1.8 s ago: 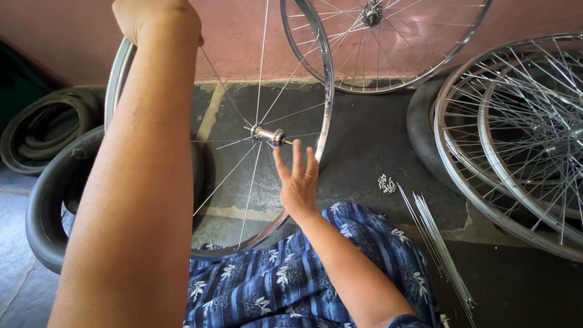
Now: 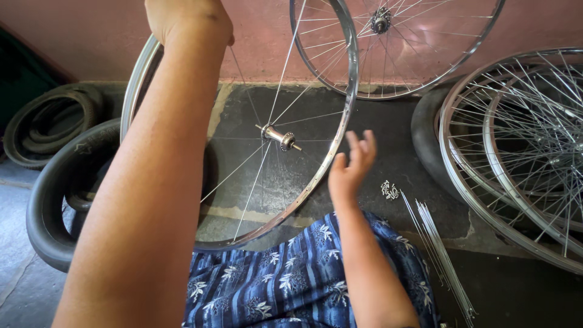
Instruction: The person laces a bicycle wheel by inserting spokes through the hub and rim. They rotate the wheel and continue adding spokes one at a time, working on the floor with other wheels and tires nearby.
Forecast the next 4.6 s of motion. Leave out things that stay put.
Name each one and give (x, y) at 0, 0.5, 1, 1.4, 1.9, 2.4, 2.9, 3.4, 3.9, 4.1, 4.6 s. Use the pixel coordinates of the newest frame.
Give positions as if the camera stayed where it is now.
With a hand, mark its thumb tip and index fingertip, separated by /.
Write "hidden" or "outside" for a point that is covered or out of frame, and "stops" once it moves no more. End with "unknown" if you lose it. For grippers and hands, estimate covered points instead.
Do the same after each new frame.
partly laced bicycle wheel: (255, 118) (267, 118) (283, 117) (228, 133) (233, 126) (253, 119) (252, 117) (249, 115) (225, 138) (225, 142) (242, 142)
right hand: (341, 156)/(349, 134) (439, 144)/(464, 136) (383, 169)/(367, 158) (317, 160)/(320, 144) (289, 184)/(298, 149) (288, 171)/(284, 163) (295, 165)/(292, 153) (297, 163)/(292, 152) (284, 182)/(274, 175) (287, 184)/(278, 179) (276, 173)/(279, 152)

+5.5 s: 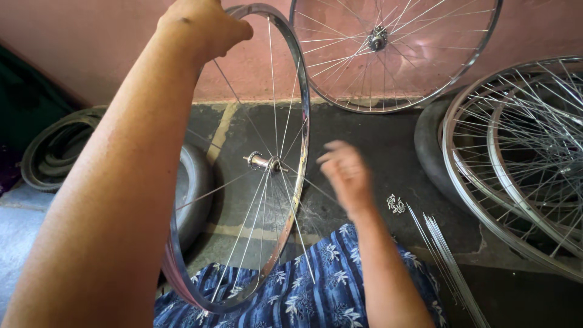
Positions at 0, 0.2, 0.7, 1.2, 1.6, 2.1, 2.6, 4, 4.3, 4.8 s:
partly laced bicycle wheel: (246, 159) (246, 158) (249, 158) (251, 160) (248, 160) (248, 161) (248, 159) (250, 165) (254, 175) (252, 178)
left hand: (244, 35)/(221, 38) (247, 34)/(224, 36) (254, 33)/(234, 29) (249, 32)/(229, 39) (247, 37)/(228, 42) (246, 39)/(224, 45) (249, 37)/(231, 37) (263, 40)/outside (263, 43)/(266, 13) (250, 61)/(254, 32)
right hand: (333, 165)/(337, 149) (281, 189)/(267, 186) (297, 178)/(269, 182) (412, 150)/(385, 134) (345, 164)/(351, 154) (281, 220)/(273, 220) (311, 176)/(303, 172) (278, 199)/(273, 188) (266, 167)/(257, 146) (262, 168)/(248, 146)

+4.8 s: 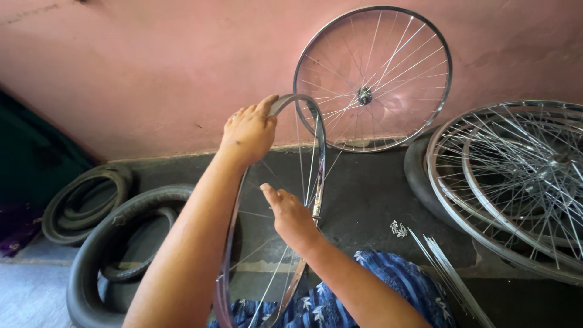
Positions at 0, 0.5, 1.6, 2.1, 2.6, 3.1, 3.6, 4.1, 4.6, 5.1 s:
partly laced bicycle wheel: (275, 211) (269, 221) (263, 210) (263, 209) (245, 212) (236, 214) (238, 210) (260, 210) (281, 208) (286, 211)
bundle of loose metal spokes: (448, 275) (448, 275) (448, 275) (448, 275) (448, 275) (448, 275) (444, 277) (462, 266) (463, 290) (463, 290)
left hand: (271, 117)/(272, 95) (268, 149)/(243, 108) (252, 249)/(250, 214) (236, 293)/(233, 228) (198, 311)/(208, 265) (159, 310)/(193, 282) (182, 311)/(192, 270) (226, 307)/(234, 239) (286, 271)/(288, 229) (308, 259)/(321, 232)
right hand: (280, 202)/(268, 184) (281, 198)/(290, 197) (271, 220)/(265, 210) (339, 202)/(337, 197) (407, 228)/(406, 227) (402, 229)/(400, 227) (425, 246)/(425, 246) (438, 246)/(438, 244) outside outside

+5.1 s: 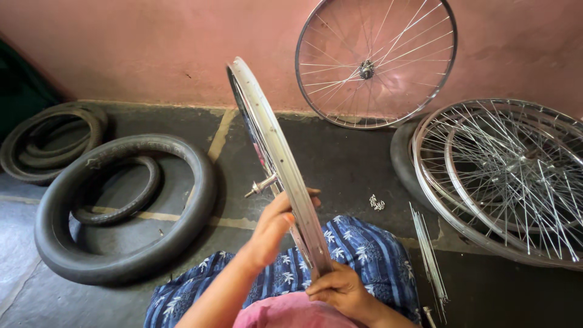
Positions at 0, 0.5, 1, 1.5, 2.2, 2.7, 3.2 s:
left hand: (298, 218)/(311, 195) (300, 196)/(307, 193) (303, 197)/(310, 200) (306, 188)/(311, 187) stops
right hand: (310, 298)/(310, 291) (309, 295)/(309, 288) (317, 299)/(317, 291) (359, 237)/(359, 232) (315, 187)/(318, 180) stops

